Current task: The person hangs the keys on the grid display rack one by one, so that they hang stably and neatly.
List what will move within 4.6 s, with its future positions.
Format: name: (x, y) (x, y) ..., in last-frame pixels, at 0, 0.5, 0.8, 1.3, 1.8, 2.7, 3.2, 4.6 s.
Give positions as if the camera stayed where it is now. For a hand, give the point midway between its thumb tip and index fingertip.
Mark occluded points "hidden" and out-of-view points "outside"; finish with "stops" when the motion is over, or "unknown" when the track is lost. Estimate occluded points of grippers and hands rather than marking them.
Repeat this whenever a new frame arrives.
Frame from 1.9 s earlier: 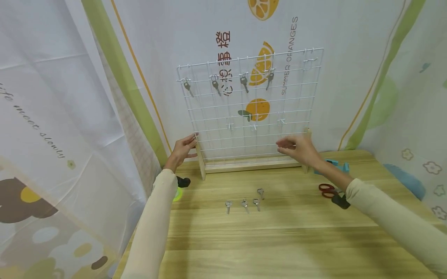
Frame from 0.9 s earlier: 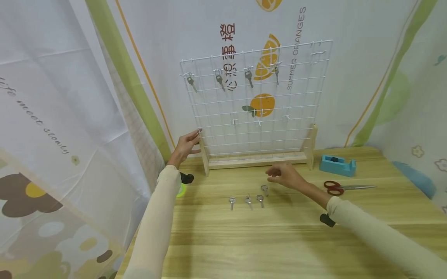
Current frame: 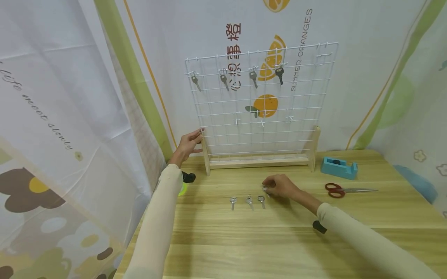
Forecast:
silver key with ring: (267, 191) (269, 191) (270, 191) (271, 193) (271, 192) (285, 165) (297, 137) (330, 65)
right hand: (265, 189) (266, 190) (267, 190) (268, 190) (269, 185) (285, 156) (299, 126) (335, 46)

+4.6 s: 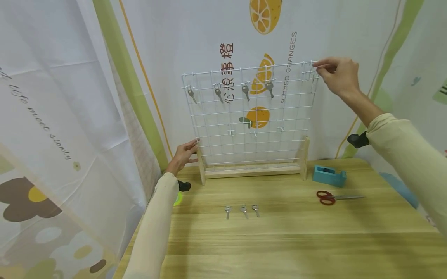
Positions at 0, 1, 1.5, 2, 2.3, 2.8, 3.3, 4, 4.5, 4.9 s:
silver key with ring: (314, 80) (305, 83) stops
right hand: (318, 63) (321, 67) (314, 86) (294, 120) (284, 139) (269, 157) (253, 169) (239, 186) (232, 200) (227, 208)

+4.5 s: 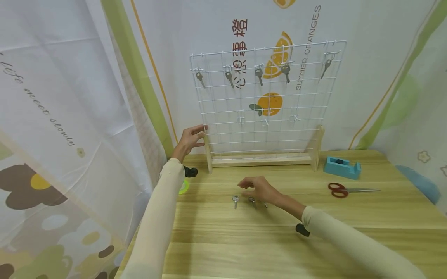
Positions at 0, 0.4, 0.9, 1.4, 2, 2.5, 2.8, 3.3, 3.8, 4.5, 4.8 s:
silver key with ring: (235, 201) (235, 202) (236, 202) (236, 203) (236, 197) (237, 176) (238, 169) (241, 148) (241, 133) (241, 129) (241, 128)
right hand: (241, 192) (235, 199) (235, 203) (235, 198) (234, 187) (237, 172) (238, 162) (241, 141) (241, 124) (241, 121) (242, 118)

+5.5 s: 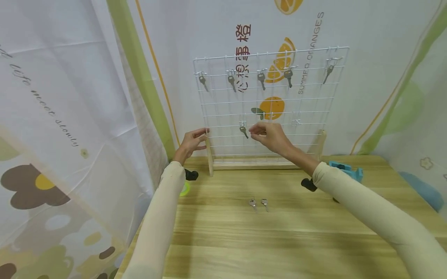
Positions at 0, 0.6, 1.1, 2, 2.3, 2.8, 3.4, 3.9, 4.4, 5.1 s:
silver key with ring: (253, 205) (253, 205) (253, 205) (253, 204) (254, 202) (259, 193) (268, 172) (272, 145) (271, 136) (270, 133)
right hand: (251, 134) (257, 156) (257, 180) (253, 200) (254, 197) (259, 186) (268, 163) (274, 137) (272, 129) (270, 125)

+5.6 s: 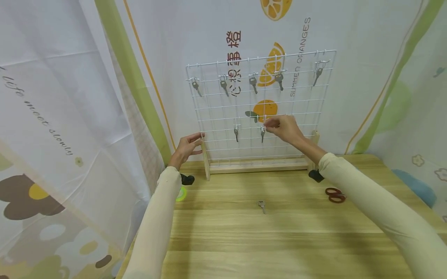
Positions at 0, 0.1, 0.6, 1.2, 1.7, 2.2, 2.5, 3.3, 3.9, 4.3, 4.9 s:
silver key with ring: (262, 206) (262, 206) (262, 206) (262, 206) (262, 206) (262, 206) (262, 206) (264, 202) (267, 208) (266, 202) (265, 196)
right hand: (266, 127) (267, 128) (269, 140) (270, 160) (268, 178) (262, 194) (259, 200) (259, 207) (258, 205) (258, 201) (259, 194)

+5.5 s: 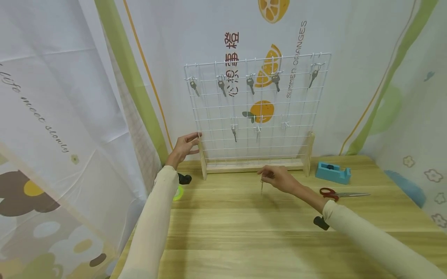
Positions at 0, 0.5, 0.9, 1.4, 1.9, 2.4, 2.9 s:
silver key with ring: (262, 184) (271, 164) (278, 154) (290, 134) (291, 132) (287, 131) (286, 131)
right hand: (259, 178) (271, 159) (279, 146) (292, 123) (293, 122) (289, 121) (289, 122)

